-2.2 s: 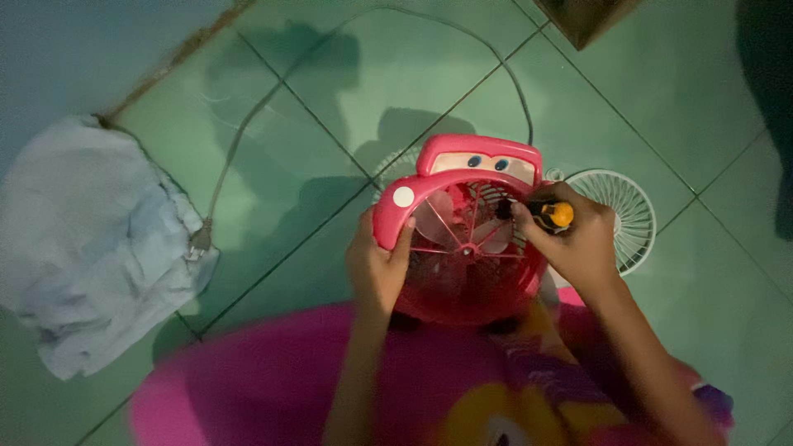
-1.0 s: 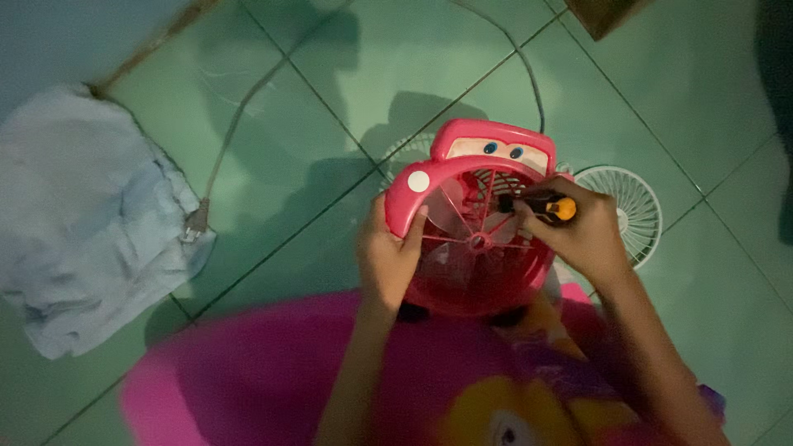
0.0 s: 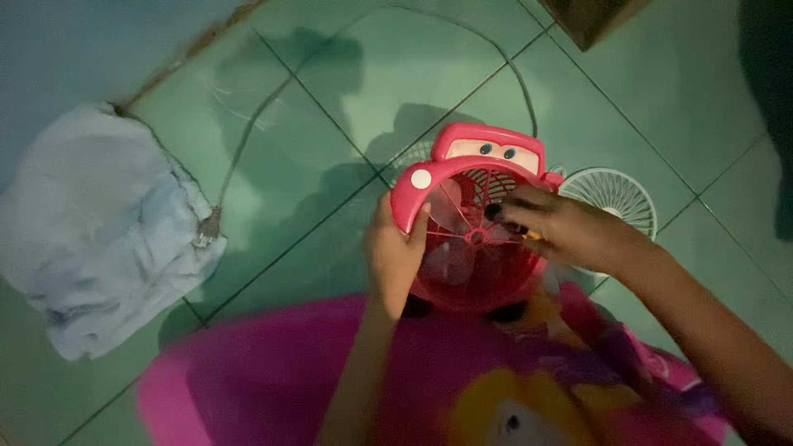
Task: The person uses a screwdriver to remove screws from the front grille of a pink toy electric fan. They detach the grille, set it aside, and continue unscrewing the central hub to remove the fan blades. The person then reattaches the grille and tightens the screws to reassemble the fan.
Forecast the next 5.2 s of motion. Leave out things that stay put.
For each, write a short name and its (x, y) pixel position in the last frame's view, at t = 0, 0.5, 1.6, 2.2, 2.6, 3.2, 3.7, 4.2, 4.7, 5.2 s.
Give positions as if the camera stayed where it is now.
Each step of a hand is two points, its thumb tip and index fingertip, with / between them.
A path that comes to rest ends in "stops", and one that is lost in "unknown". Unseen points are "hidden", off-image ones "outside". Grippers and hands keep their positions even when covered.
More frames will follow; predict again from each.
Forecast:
black and yellow screwdriver: (515, 222) (528, 200) (517, 205) (535, 195) (521, 207) (534, 182) (521, 204) (521, 209) (524, 202) (533, 205)
right hand: (520, 250)/(500, 218) (535, 221)/(531, 189) (564, 218)/(519, 196) (545, 177)/(565, 188) (530, 232)/(528, 200) (526, 191)/(534, 174) (530, 210)/(518, 190) (552, 231)/(510, 224) (542, 204)/(561, 187) (529, 198)/(547, 223)

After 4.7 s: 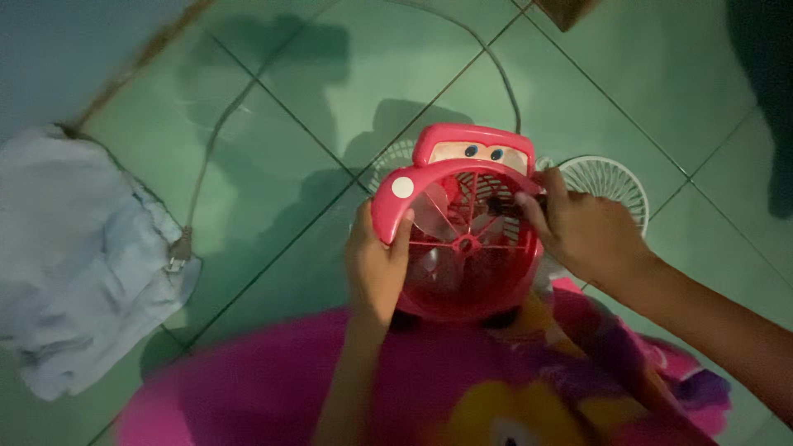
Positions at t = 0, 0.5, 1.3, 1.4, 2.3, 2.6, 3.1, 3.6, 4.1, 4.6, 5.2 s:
pink car-shaped toy fan: (461, 224) (464, 225) (462, 224) (460, 225) (460, 225) (462, 225) (463, 224) (463, 223) (463, 224) (436, 220) (435, 226)
black and yellow screwdriver: (513, 204) (522, 206) (512, 219) (515, 215) (498, 205) (510, 207) (505, 209) (511, 201) (491, 198) (453, 178) (459, 163)
left hand: (408, 211)/(383, 198) (414, 214)/(384, 196) (413, 211)/(386, 194) (410, 213)/(387, 201) (412, 213)/(384, 201) (411, 212)/(384, 198) (414, 214)/(384, 199) (411, 212)/(385, 195) (412, 211)/(390, 197) (367, 201)/(352, 191) (455, 191)/(450, 136)
right hand: (532, 206)/(551, 185) (518, 200)/(538, 223) (505, 237)/(501, 205) (507, 219)/(531, 198) (502, 248)/(485, 206) (516, 208)/(531, 201) (516, 246)/(487, 229) (508, 211)/(544, 199) (537, 210)/(496, 204) (444, 177)/(468, 146) (447, 175)/(457, 146)

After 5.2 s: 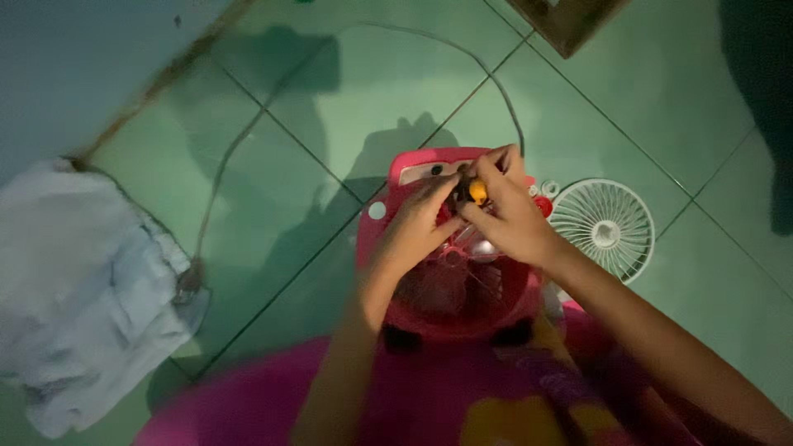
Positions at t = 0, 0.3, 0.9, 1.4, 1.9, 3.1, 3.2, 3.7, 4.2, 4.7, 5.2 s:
black and yellow screwdriver: (472, 192) (471, 187) (470, 207) (470, 213) (451, 205) hidden hidden hidden hidden hidden hidden
left hand: (467, 219)/(462, 165) (468, 215)/(453, 196) (468, 230)/(469, 203) (484, 218)/(467, 198) (467, 222)/(467, 200) (460, 222)/(430, 192) (454, 229)/(444, 205) (456, 220)/(440, 210) (442, 236)/(426, 227) (461, 229)/(440, 201) (455, 225)/(447, 213)
right hand: (460, 204)/(470, 176) (457, 192)/(486, 177) (472, 229)/(462, 198) (456, 169)/(490, 164) (469, 197)/(476, 187) (430, 188)/(460, 194) (433, 199)/(453, 194) (426, 198)/(455, 196) (438, 233)/(447, 208) (438, 218)/(474, 209) (437, 223)/(431, 184)

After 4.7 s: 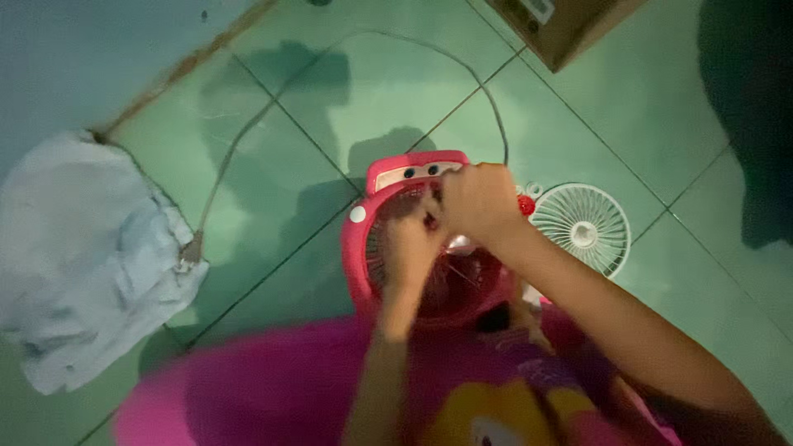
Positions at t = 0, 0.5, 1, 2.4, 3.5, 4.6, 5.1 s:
left hand: (448, 217)/(430, 191) (443, 212)/(436, 201) (443, 212)/(432, 198) (433, 220)/(424, 207) (435, 215)/(421, 207) (447, 200)/(416, 179) (447, 205)/(426, 185)
right hand: (427, 204)/(460, 198) (425, 206)/(422, 172) (421, 186)/(448, 186) (425, 196)/(436, 183) (421, 197)/(425, 174) (419, 178)/(447, 174) (428, 198)/(423, 168)

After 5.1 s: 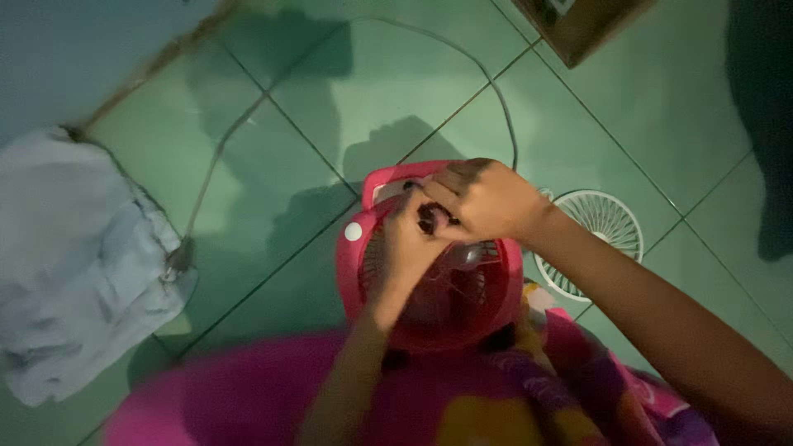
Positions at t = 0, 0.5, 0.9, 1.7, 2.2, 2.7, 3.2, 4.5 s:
left hand: (453, 220)/(431, 197) (431, 232)/(431, 204) (440, 229)/(430, 209) (443, 223)/(429, 207) (431, 237)/(425, 226) (444, 217)/(421, 200) (433, 241)/(433, 212) (445, 247)/(436, 221)
right hand: (433, 219)/(428, 185) (430, 222)/(427, 193) (429, 239)/(430, 214) (425, 215)/(428, 188) (425, 227)/(424, 200) (416, 203)/(444, 180) (458, 260)/(425, 188) (422, 227)/(399, 189)

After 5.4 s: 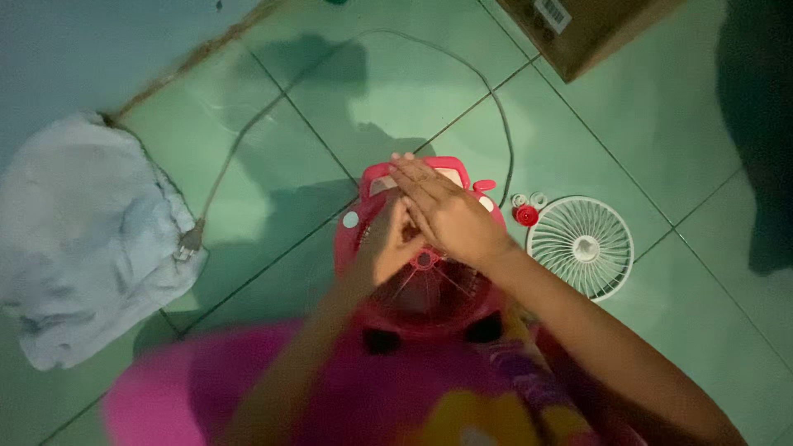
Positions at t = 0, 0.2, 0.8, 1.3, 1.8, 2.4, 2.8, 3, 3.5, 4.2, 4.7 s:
left hand: (432, 230)/(423, 204) (431, 221)/(411, 219) (423, 202)/(408, 201) (420, 226)/(422, 211) (441, 235)/(433, 211) (438, 224)/(411, 222) (430, 233)/(423, 222) (446, 210)/(416, 197) (435, 222)/(429, 211) (429, 235)/(435, 213) (442, 218)/(411, 185)
right hand: (405, 203)/(393, 168) (407, 208)/(392, 176) (405, 200)/(397, 172) (408, 199)/(398, 171) (416, 203)/(402, 179) (408, 215)/(389, 186) (412, 214)/(394, 182) (412, 198)/(395, 168) (420, 206)/(402, 177) (412, 211)/(388, 177) (410, 207)/(386, 172)

